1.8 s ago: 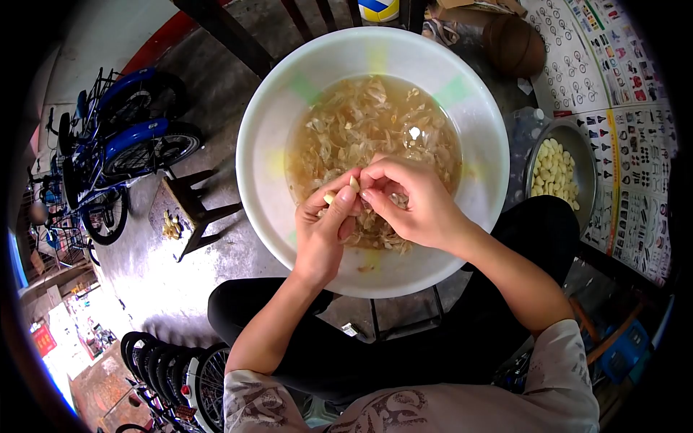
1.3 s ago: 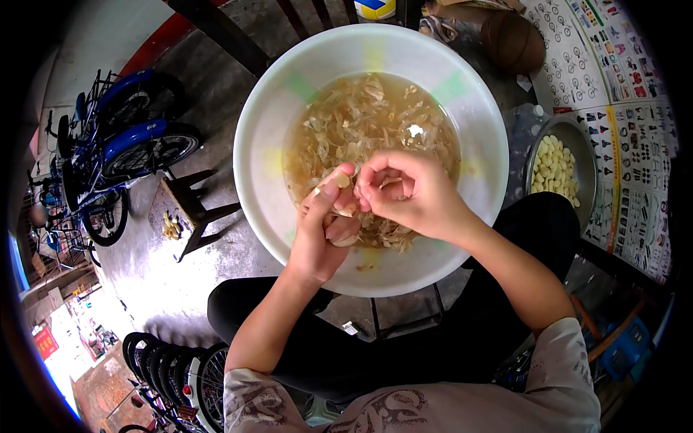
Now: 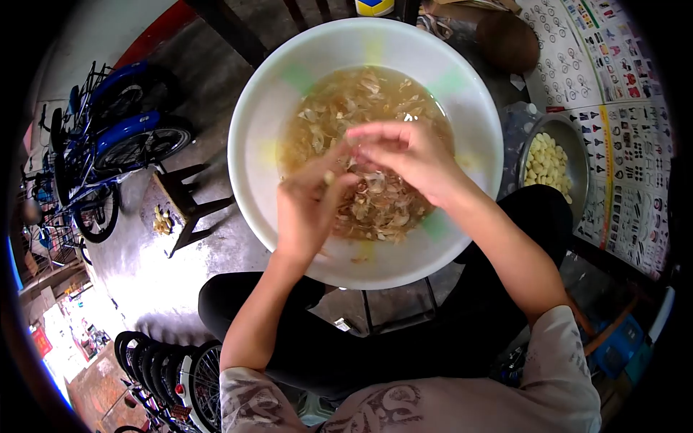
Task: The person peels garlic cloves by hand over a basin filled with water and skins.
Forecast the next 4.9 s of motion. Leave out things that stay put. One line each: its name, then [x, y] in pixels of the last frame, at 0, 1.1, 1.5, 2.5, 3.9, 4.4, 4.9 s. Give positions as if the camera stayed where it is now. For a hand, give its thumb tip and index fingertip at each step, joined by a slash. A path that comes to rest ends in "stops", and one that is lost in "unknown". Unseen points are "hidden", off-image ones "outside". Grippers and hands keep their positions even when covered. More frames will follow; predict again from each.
garlic clove: [330, 176] [342, 171] [347, 168] hidden hidden hidden hidden
garlic clove: hidden hidden hidden hidden [338, 166] [342, 167] [351, 173]
left hand: [354, 176]/[346, 162] [358, 180]/[362, 186] [352, 182]/[361, 182] [382, 197]/[397, 208] [342, 164]/[353, 175] [342, 159]/[354, 165] [346, 176]/[356, 159]
right hand: [361, 152]/[349, 137] [355, 193]/[322, 176] [345, 175]/[345, 164] [576, 175]/[574, 179] [370, 173]/[356, 169] [364, 176]/[353, 166] [376, 163]/[369, 151]

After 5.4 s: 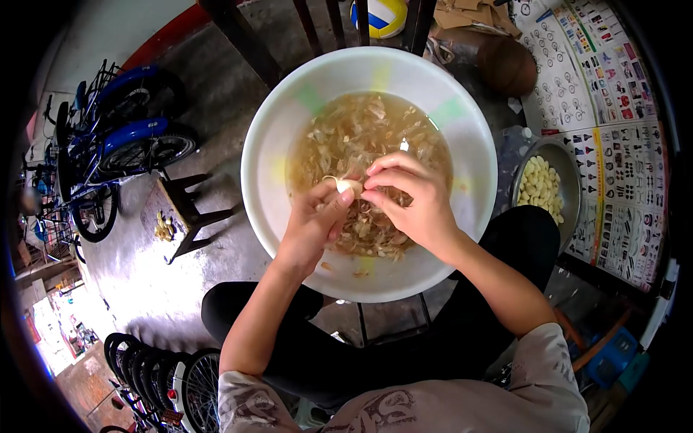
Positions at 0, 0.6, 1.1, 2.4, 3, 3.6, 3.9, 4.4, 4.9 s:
garlic clove: [349, 187] [362, 196] [364, 192] [354, 198] [354, 202] [357, 202] [356, 202] [359, 196] [362, 201]
left hand: [352, 193]/[356, 184] [365, 210]/[364, 188] [353, 193]/[359, 192] [340, 183]/[356, 193] [366, 209]/[358, 189] [363, 210]/[359, 190] [362, 211]/[357, 192] [361, 205]/[356, 192] [368, 212]/[360, 193]
right hand: [367, 195]/[371, 181] [377, 195]/[379, 184] [378, 188]/[376, 178] [373, 194]/[374, 188] [371, 201]/[368, 195] [369, 203]/[368, 198] [375, 203]/[370, 198] [372, 200]/[370, 194] [375, 204]/[380, 200]

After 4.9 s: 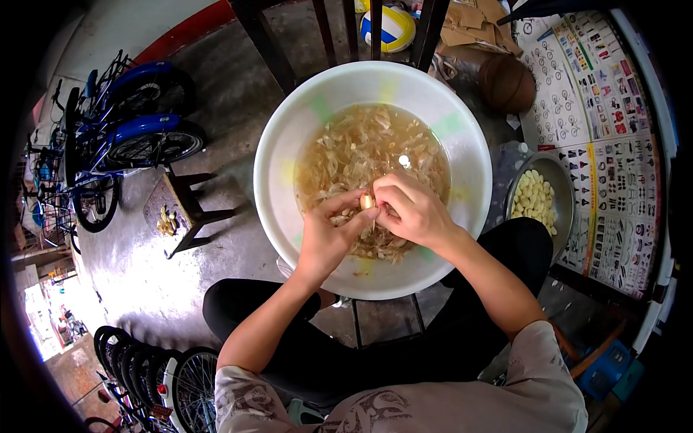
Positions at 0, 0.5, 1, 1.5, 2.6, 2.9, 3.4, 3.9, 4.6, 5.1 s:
garlic clove: [367, 201] [350, 197] [360, 197] [371, 197] [365, 198] [371, 200] [362, 195] [376, 201] [375, 203] [369, 195]
left hand: [373, 212]/[366, 195] [352, 197]/[352, 182] [365, 209]/[365, 180] [369, 205]/[363, 182] [371, 208]/[367, 192] [370, 209]/[363, 196] [367, 204]/[363, 193] [376, 208]/[379, 193] [380, 213]/[377, 192] [366, 194]/[360, 182]
right hand: [379, 205]/[384, 201] [378, 210]/[371, 202] [381, 207]/[380, 201] [384, 197]/[384, 190] [390, 196]/[389, 172] [385, 201]/[386, 180] [387, 205]/[388, 177] [394, 200]/[389, 190] [390, 198]/[391, 176] [390, 204]/[388, 184]

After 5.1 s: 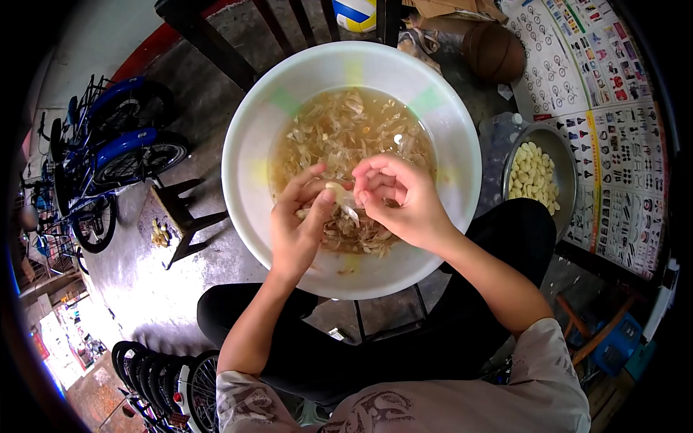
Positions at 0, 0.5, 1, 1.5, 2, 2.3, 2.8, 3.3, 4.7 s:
garlic clove: [337, 192] [342, 194] [350, 201] [339, 187] [342, 188] [332, 187] [330, 192] [297, 177] [466, 173]
left hand: [331, 191]/[328, 177] [341, 202]/[339, 182] [348, 208]/[344, 189] [332, 195]/[332, 179] [331, 192]/[335, 180] [328, 196]/[333, 185] [321, 199]/[325, 187] [291, 186]/[295, 172] [318, 194]/[317, 188]
right hand: [359, 200]/[353, 179] [360, 212]/[350, 191] [363, 198]/[356, 185] [365, 200]/[362, 171] [339, 213]/[336, 176] [340, 202]/[341, 186] [344, 204]/[347, 198] [361, 171]/[364, 168] [457, 158]/[449, 157]

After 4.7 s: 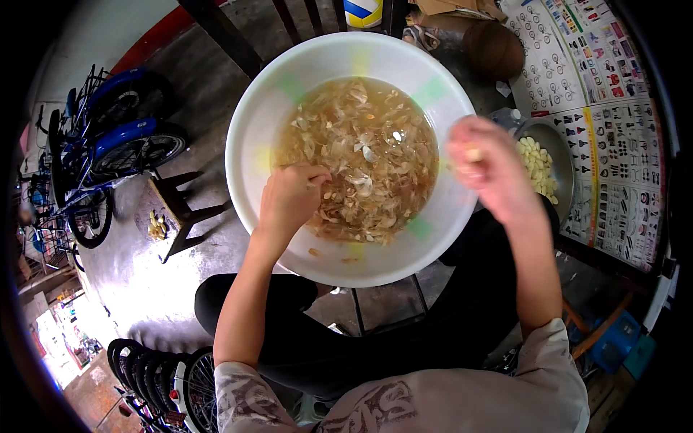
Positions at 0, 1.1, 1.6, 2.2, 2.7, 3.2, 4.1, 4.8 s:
garlic clove: hidden hidden hidden [323, 165] [330, 160] [338, 154] [344, 168] [347, 174]
left hand: [323, 180]/[322, 174] [313, 144]/[343, 155] [320, 143]/[338, 153] [312, 147]/[335, 151] [332, 156]/[346, 157] [335, 165]/[329, 147] [345, 175]/[347, 161] [333, 184]/[344, 167]
right hand: [464, 140]/[457, 139] [350, 168]/[340, 157] [350, 184]/[345, 172] [366, 155]/[351, 146] [344, 174]/[335, 155] [348, 156]/[339, 146] [364, 165]/[360, 152] [356, 178]/[357, 167]

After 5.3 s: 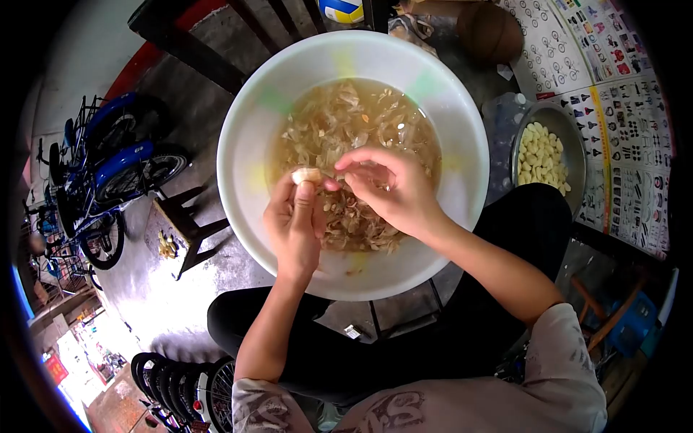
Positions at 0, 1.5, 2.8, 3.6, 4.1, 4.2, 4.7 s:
garlic clove: [307, 175] [318, 178] [329, 192] [312, 187] [329, 194] [329, 195] [335, 186]
left hand: [304, 179]/[317, 170] [316, 185]/[327, 167] [342, 209]/[326, 185] [313, 189]/[314, 187] [339, 203]/[320, 191] [339, 202]/[322, 190] [338, 198]/[331, 174]
right hand: [347, 176]/[340, 166] [352, 189]/[347, 179] [345, 198]/[349, 190] [340, 197]/[346, 183] [342, 196]/[341, 188] [347, 198]/[343, 191] [347, 186]/[353, 180]

